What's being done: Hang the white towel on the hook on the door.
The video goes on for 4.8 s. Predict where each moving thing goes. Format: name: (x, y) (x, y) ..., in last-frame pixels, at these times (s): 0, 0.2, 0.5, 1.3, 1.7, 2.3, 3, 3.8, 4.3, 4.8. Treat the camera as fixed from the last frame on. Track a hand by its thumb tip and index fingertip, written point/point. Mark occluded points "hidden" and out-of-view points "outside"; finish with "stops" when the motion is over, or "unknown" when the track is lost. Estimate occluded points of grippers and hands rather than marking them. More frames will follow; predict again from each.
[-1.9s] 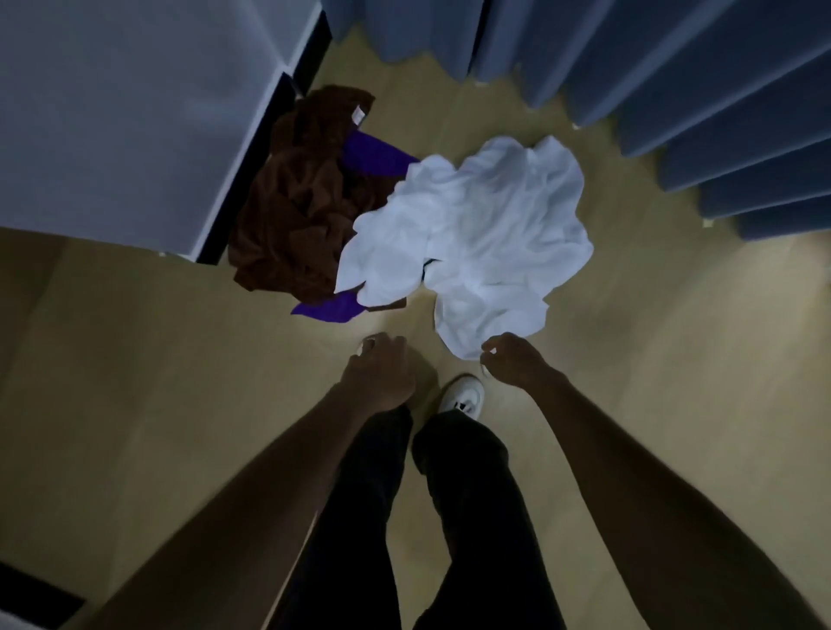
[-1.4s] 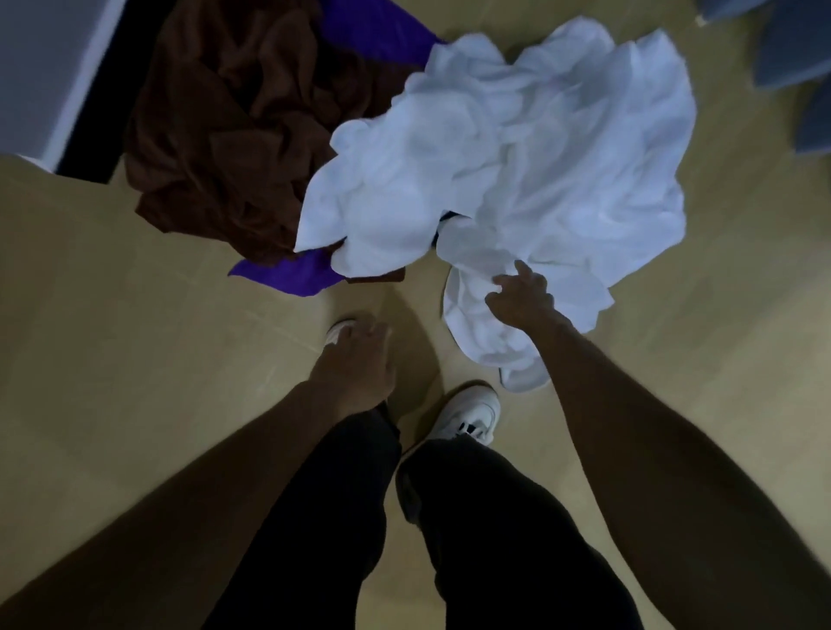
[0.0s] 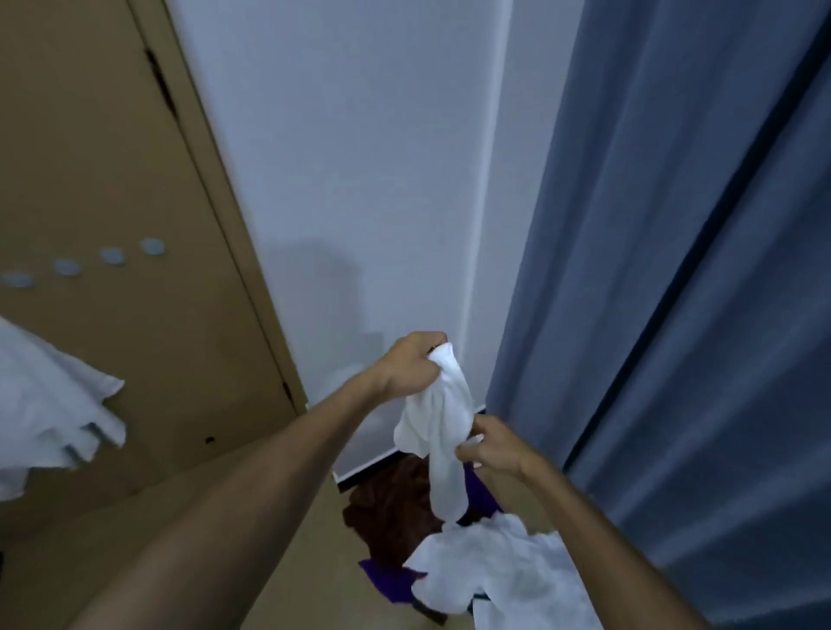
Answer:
white towel: (439, 422) (381, 425) (244, 464) (80, 478) (1, 505) (42, 441) (103, 359) (73, 356) (86, 369) (96, 365)
left hand: (428, 366)/(430, 366) (337, 341)/(343, 343) (145, 370)/(165, 331) outside outside outside (32, 290)/(37, 293) (13, 300)/(18, 287) (16, 284)/(27, 300) (24, 317)/(26, 313)
right hand: (455, 454)/(452, 444) (387, 438)/(386, 432) (280, 408)/(282, 410) outside outside outside (61, 287)/(58, 292) (40, 286)/(39, 292) (40, 313)/(33, 311) (41, 315)/(56, 304)

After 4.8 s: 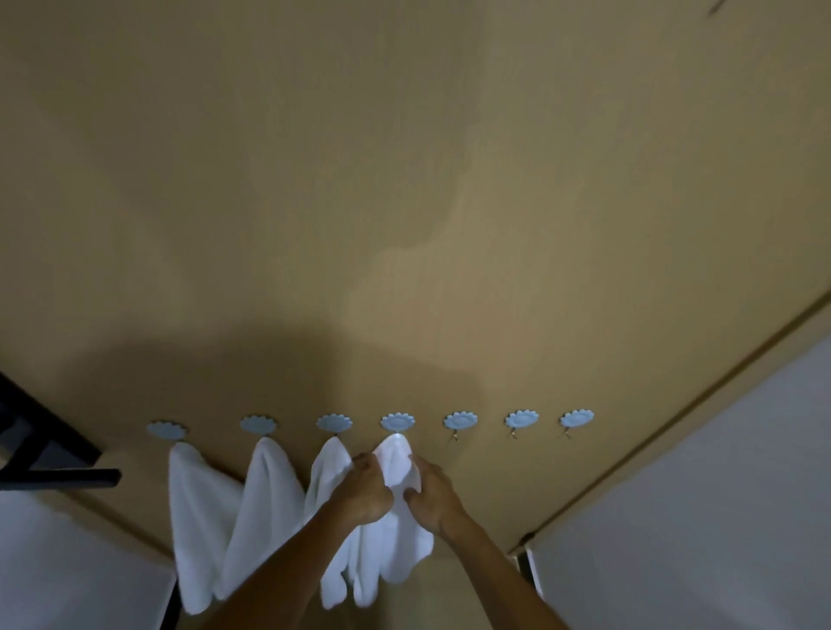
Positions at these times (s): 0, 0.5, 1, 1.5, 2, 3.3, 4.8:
white towel: (400, 517) (392, 501) stops
left hand: (385, 483)/(375, 455) (526, 570)/(514, 536) outside outside outside outside unknown
right hand: (406, 487)/(410, 450) (534, 589)/(539, 553) outside unknown

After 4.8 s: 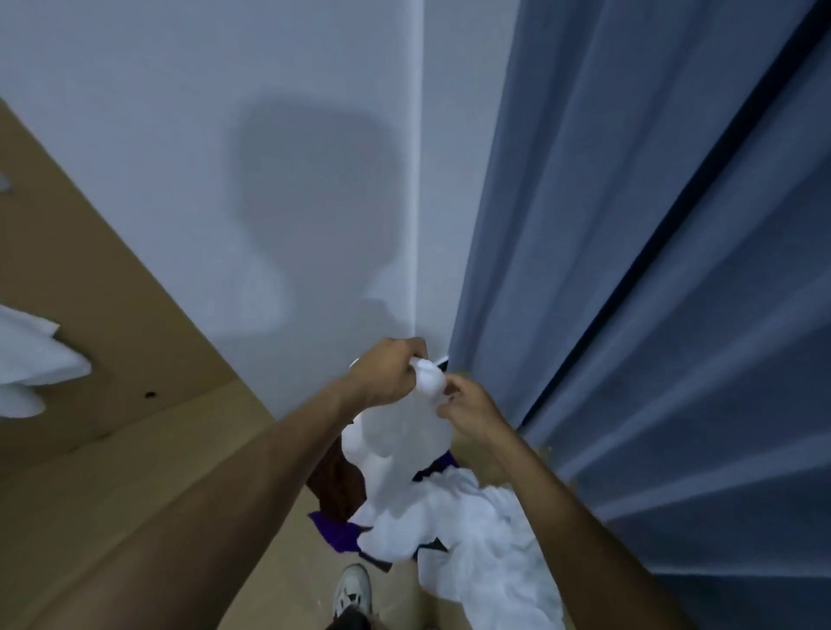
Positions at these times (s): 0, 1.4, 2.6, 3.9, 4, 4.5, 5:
white towel: (396, 435) (146, 441) (54, 420) (100, 338) (104, 340) (113, 359) (117, 362)
left hand: (398, 367)/(418, 366) outside outside outside outside outside outside
right hand: (440, 413)/(431, 397) outside outside outside outside outside outside

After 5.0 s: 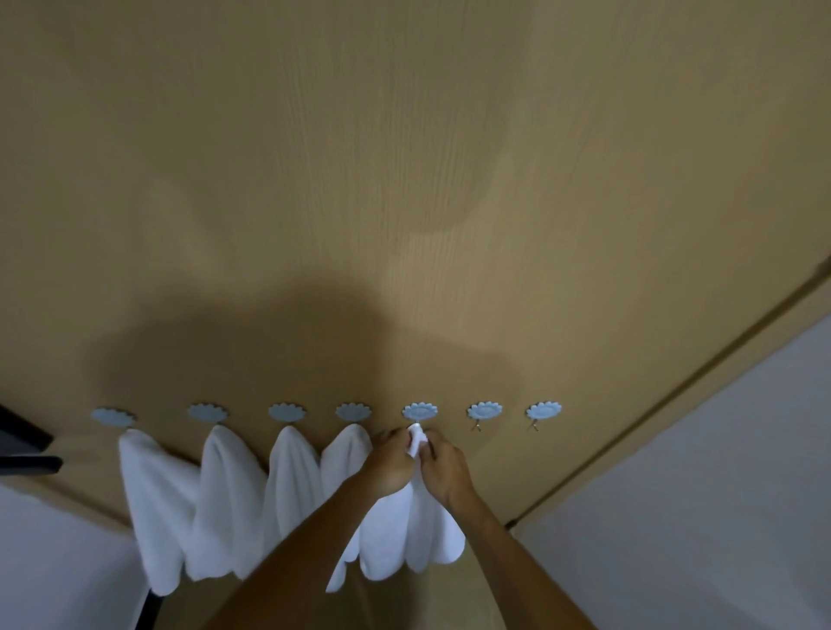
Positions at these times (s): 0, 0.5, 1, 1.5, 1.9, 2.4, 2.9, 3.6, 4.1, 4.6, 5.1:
white towel: (409, 520) (410, 519) (412, 516) (410, 497) stops
left hand: (408, 443)/(419, 455) (412, 438)/(405, 436) (414, 466)/(398, 448) outside outside outside outside outside outside outside outside
right hand: (424, 439)/(410, 443) (425, 451)/(414, 453) (450, 497)/(454, 473) outside outside unknown

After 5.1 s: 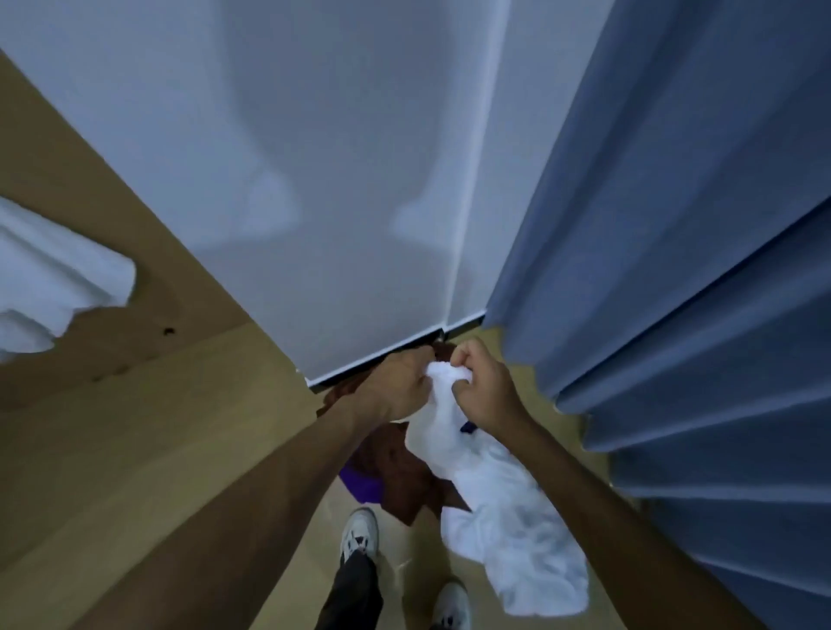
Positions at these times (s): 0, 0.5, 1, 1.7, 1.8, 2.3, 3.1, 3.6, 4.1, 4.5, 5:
white towel: (444, 422) (376, 451) outside outside outside outside outside outside outside stops
left hand: (426, 376)/(425, 374) (304, 351)/(297, 364) outside outside outside outside outside outside outside outside outside
right hand: (460, 381)/(452, 368) (409, 333)/(406, 330) outside outside outside outside outside outside outside outside outside

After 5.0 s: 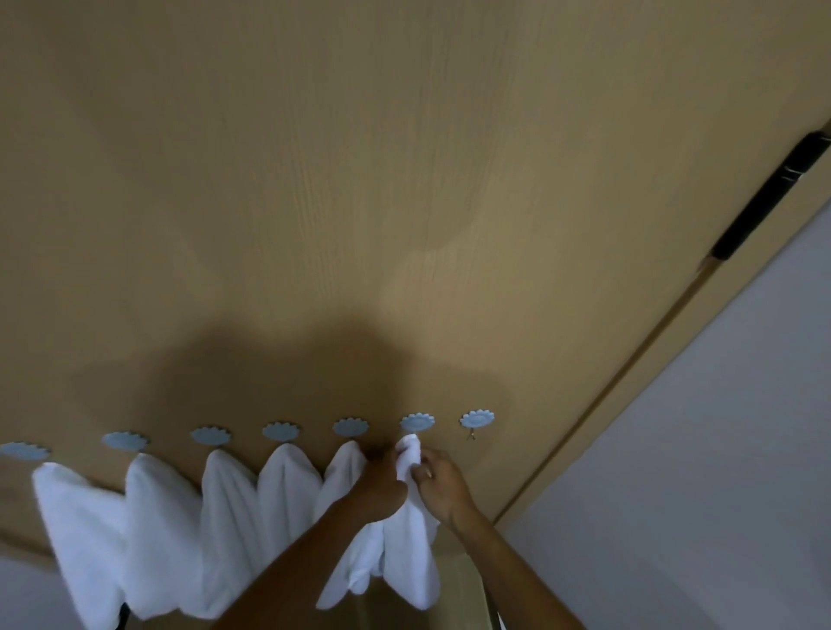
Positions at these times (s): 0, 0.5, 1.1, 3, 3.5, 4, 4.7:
white towel: (405, 533) (406, 526) (380, 486) stops
left hand: (400, 462)/(410, 449) (396, 490)/(386, 472) outside unknown
right hand: (416, 468)/(405, 468) (421, 482)/(426, 460) outside unknown

